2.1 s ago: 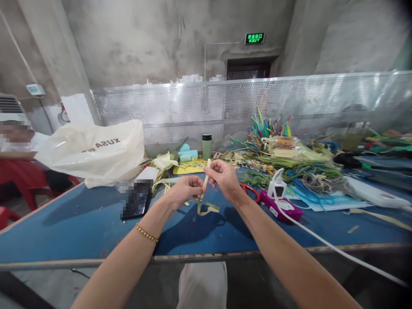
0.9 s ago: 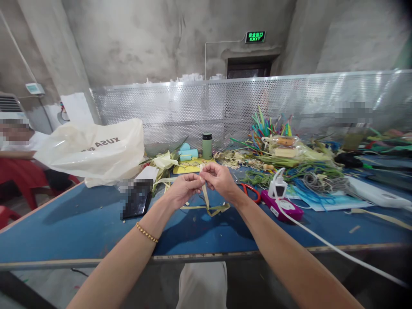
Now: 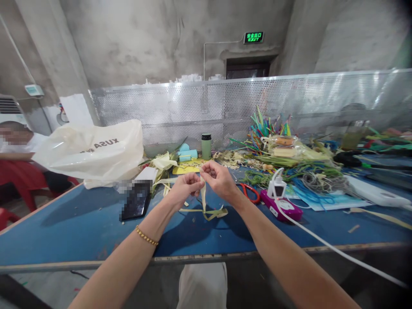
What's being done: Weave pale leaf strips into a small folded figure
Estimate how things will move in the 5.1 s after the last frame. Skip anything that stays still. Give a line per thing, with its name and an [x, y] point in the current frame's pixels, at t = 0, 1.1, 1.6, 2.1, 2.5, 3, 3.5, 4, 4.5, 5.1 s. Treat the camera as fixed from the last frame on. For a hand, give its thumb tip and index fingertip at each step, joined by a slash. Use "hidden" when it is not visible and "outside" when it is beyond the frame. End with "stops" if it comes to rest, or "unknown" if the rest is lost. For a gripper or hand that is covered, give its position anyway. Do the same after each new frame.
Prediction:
pale leaf strip weaving: [203, 187] [200, 187] [202, 194] [199, 193] [202, 197] [200, 191] [200, 184] [201, 182] [198, 180] [196, 177]
left hand: [206, 183]/[200, 185] [207, 187]/[202, 192] [209, 193]/[204, 198] [206, 196]/[201, 200] [209, 201]/[201, 205] [206, 193]/[199, 198] [201, 182]/[199, 190] [205, 187]/[202, 191] [198, 182]/[198, 184] [199, 182]/[200, 181]
right hand: [201, 172]/[202, 173] [198, 182]/[202, 184] [206, 170]/[209, 171] [216, 158]/[216, 163] [205, 172]/[208, 173] [210, 164]/[214, 170] [200, 176]/[203, 179] [200, 175]/[202, 178] [199, 180]/[196, 182] [202, 178]/[196, 178]

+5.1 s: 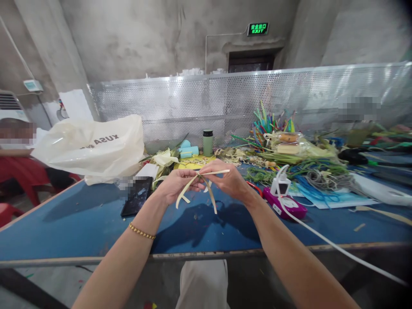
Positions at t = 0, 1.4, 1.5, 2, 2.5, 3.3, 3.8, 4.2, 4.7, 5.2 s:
left hand: [200, 179]/[202, 178] [201, 173]/[201, 176] [201, 173]/[200, 178] [203, 174]/[200, 178] [203, 175]/[200, 180] [199, 171]/[196, 174] [198, 168]/[195, 169] stops
right hand: [205, 175]/[198, 175] [203, 176]/[206, 181] [205, 177]/[207, 181] [202, 177]/[206, 183] [201, 178]/[206, 183] [205, 169]/[207, 173] [195, 178]/[196, 183] [195, 179]/[199, 183] [198, 179]/[199, 182] [195, 177]/[198, 179]

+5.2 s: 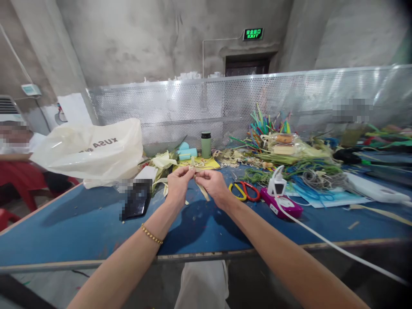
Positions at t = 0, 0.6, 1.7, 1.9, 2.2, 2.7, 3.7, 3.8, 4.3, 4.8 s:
pale leaf strip weaving: [194, 173] [196, 170] [193, 167] [192, 169] [187, 172] [181, 171] [194, 174] [198, 175] stops
left hand: [196, 169]/[195, 169] [199, 171]/[198, 169] [198, 160]/[194, 163] [196, 161]/[192, 164] [191, 163]/[187, 165] [187, 161]/[182, 165] unknown
right hand: [193, 178]/[196, 180] [197, 176]/[199, 178] [192, 172]/[198, 175] [190, 173]/[195, 176] [188, 182]/[193, 181] [191, 196]/[193, 196] [199, 179]/[198, 182] stops

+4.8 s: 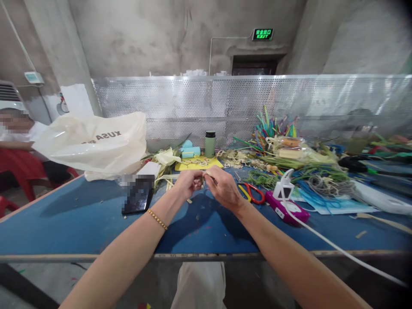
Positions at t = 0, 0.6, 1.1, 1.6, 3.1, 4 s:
pale leaf strip weaving: [203, 175] [200, 175] [199, 173] [207, 172] [207, 169] [207, 168]
left hand: [204, 176]/[200, 176] [203, 171]/[198, 172] [202, 165]/[197, 169] [212, 171]/[209, 173] [210, 171]/[209, 172] [212, 170]/[209, 170]

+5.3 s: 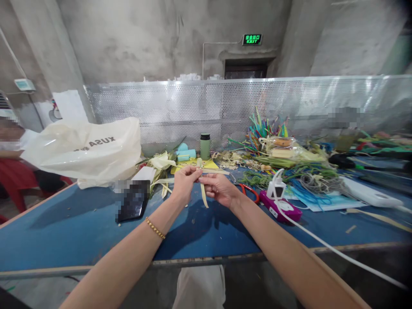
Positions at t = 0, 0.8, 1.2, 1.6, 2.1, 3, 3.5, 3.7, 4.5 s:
pale leaf strip weaving: [200, 171] [191, 170] [196, 174] [197, 176] [199, 176] [205, 173] stops
left hand: [204, 171]/[200, 173] [196, 166]/[190, 170] [199, 170]/[193, 172] [200, 171]/[196, 172] [199, 173]/[196, 172] [205, 173]/[204, 176] [212, 175]/[206, 180] [210, 174]/[205, 179] [208, 175]/[205, 180]
right hand: [199, 180]/[204, 180] [196, 183]/[204, 187] [203, 179]/[197, 174] [201, 181]/[195, 181] [203, 178]/[192, 174] [208, 169]/[209, 173] stops

